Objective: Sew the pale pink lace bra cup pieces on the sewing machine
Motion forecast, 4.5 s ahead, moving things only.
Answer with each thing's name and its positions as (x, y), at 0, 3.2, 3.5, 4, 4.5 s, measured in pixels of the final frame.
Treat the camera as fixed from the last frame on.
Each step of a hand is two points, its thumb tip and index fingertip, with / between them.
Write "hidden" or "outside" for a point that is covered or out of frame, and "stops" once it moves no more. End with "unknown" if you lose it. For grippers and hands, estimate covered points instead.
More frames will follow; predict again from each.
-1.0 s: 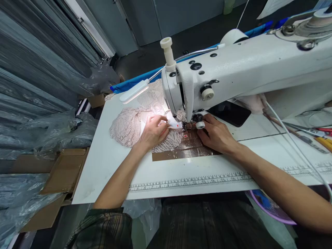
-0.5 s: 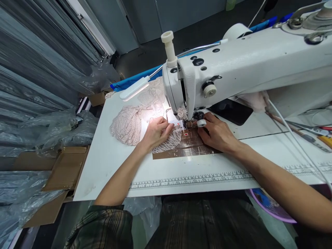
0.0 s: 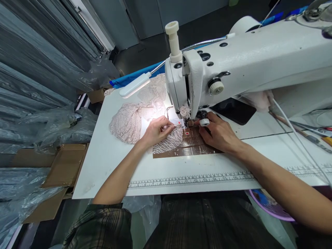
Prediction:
pale pink lace cup piece: (169, 140) (162, 115) stops
pale pink lace cup piece: (126, 123) (170, 156) (180, 183) (173, 154) (173, 155)
left hand: (175, 128)/(174, 130) (172, 138)/(171, 136) (193, 172)/(192, 174) (160, 142)/(159, 135) (184, 139)/(188, 136)
right hand: (201, 127)/(197, 128) (231, 173)/(216, 164) (185, 173)/(172, 152) (192, 136)/(188, 127) (198, 128)/(197, 126)

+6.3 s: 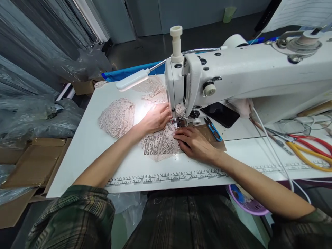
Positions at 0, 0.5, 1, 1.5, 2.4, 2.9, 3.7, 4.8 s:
pale pink lace cup piece: (160, 142) (165, 136) (161, 136) (162, 134) (162, 134) (165, 138) (165, 137) (168, 137)
right hand: (179, 143)/(172, 140) (185, 139)/(176, 136) (186, 151)/(174, 149) (184, 135)/(175, 131) (192, 135)/(180, 134) (186, 142)/(176, 141) (185, 142)/(176, 141) (185, 139)/(177, 137)

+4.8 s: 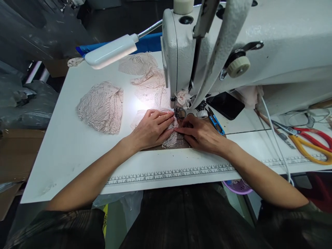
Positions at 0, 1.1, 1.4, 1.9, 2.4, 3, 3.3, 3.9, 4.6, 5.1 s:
pale pink lace cup piece: (164, 131) (158, 129) (159, 129) (161, 129) (160, 127) (164, 125) (161, 121) (157, 119) stops
left hand: (172, 131)/(176, 121) (173, 132)/(173, 125) (173, 131)/(174, 124) (174, 132)/(177, 125) (173, 127)/(176, 119) (171, 124)/(172, 116) (170, 135)/(171, 136) (167, 129)/(173, 126) (173, 134)/(173, 134) (174, 134)/(176, 135)
right hand: (183, 134)/(174, 132) (185, 134)/(173, 134) (185, 134)/(172, 133) (185, 135)/(174, 131) (184, 130)/(175, 125) (201, 113)/(194, 109) (197, 119)/(193, 120) (186, 137)/(175, 133) (187, 137)/(176, 135) (187, 132)/(176, 127)

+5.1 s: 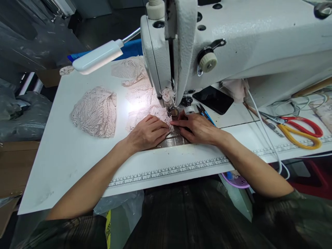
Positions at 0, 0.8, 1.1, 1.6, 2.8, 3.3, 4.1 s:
blue thread snips: (206, 116) (199, 122) (178, 117) (172, 118) (206, 112) stops
left hand: (168, 133)/(170, 133) (167, 126)/(163, 116) (166, 124)/(161, 113) (164, 123)/(160, 111) (165, 131)/(168, 131) (166, 132)/(168, 132) (167, 136)/(169, 128)
right hand: (180, 129)/(170, 125) (195, 124)/(198, 126) (175, 120)/(180, 126) (168, 121)/(174, 120) (182, 121)/(176, 120) (180, 129)/(169, 126) (178, 128)/(170, 122)

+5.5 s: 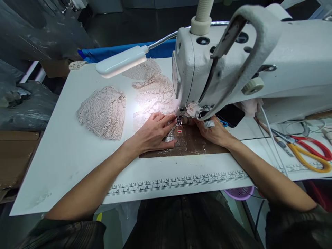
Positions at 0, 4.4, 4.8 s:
pale pink lace cup piece: (156, 122) (157, 137) (159, 136)
left hand: (176, 140)/(178, 125) (169, 125)/(170, 114) (172, 128)/(171, 114)

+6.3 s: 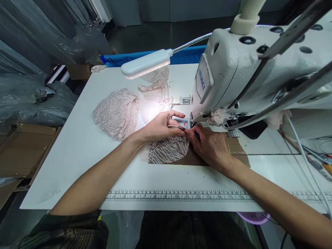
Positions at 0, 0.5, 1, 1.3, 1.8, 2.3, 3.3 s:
blue thread snips: (189, 131) (188, 131) (189, 131) (212, 130) (231, 131) (231, 134) (231, 136)
pale pink lace cup piece: (168, 147) (168, 147) (168, 148) (169, 147) (176, 109) (168, 112) (168, 112)
pale pink lace cup piece: (117, 113) (117, 113) (117, 113) (117, 113) (117, 113) (118, 119) (159, 154)
left hand: (186, 135)/(184, 119) (187, 136)/(184, 119) (187, 137)/(183, 117) (174, 129)/(165, 128) (170, 112)/(173, 108) (107, 120)/(107, 116) (152, 135)/(153, 134)
right hand: (187, 130)/(191, 134) (185, 130)/(190, 134) (184, 128)/(190, 140) (208, 131)/(210, 137) (226, 132)/(225, 123) (218, 141)/(212, 138) (218, 144)/(212, 136)

